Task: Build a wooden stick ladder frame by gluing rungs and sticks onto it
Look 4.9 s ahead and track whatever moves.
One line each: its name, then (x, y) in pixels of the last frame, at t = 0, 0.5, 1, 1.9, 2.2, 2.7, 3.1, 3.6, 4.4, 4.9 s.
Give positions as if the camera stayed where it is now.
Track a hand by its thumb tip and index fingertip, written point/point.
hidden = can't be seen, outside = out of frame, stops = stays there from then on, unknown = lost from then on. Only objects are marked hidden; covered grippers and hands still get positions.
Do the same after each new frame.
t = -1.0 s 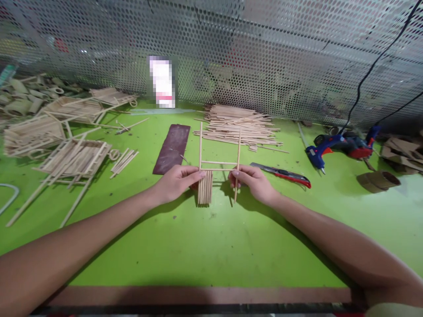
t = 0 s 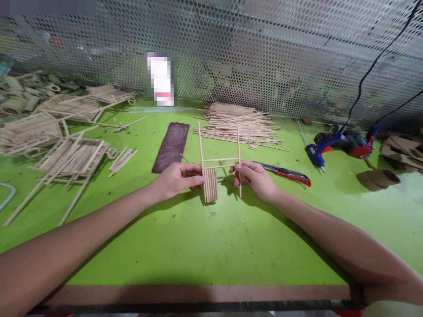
wooden stick ladder frame: (221, 166) (220, 164) (218, 165) (218, 171) (216, 171) (213, 174) stops
left hand: (211, 181)/(208, 182) (207, 176)/(206, 166) (206, 172)/(207, 169) (210, 178)/(207, 179) (208, 175)/(209, 173) (212, 184)/(207, 171) (212, 183)/(207, 171) (210, 186)/(207, 172) (213, 186)/(208, 172) (207, 185)/(208, 170)
right hand: (232, 165)/(229, 175) (230, 167)/(227, 175) (228, 168)/(226, 175) (228, 170)/(227, 176) (227, 172)/(227, 178) (224, 176)/(225, 182) stops

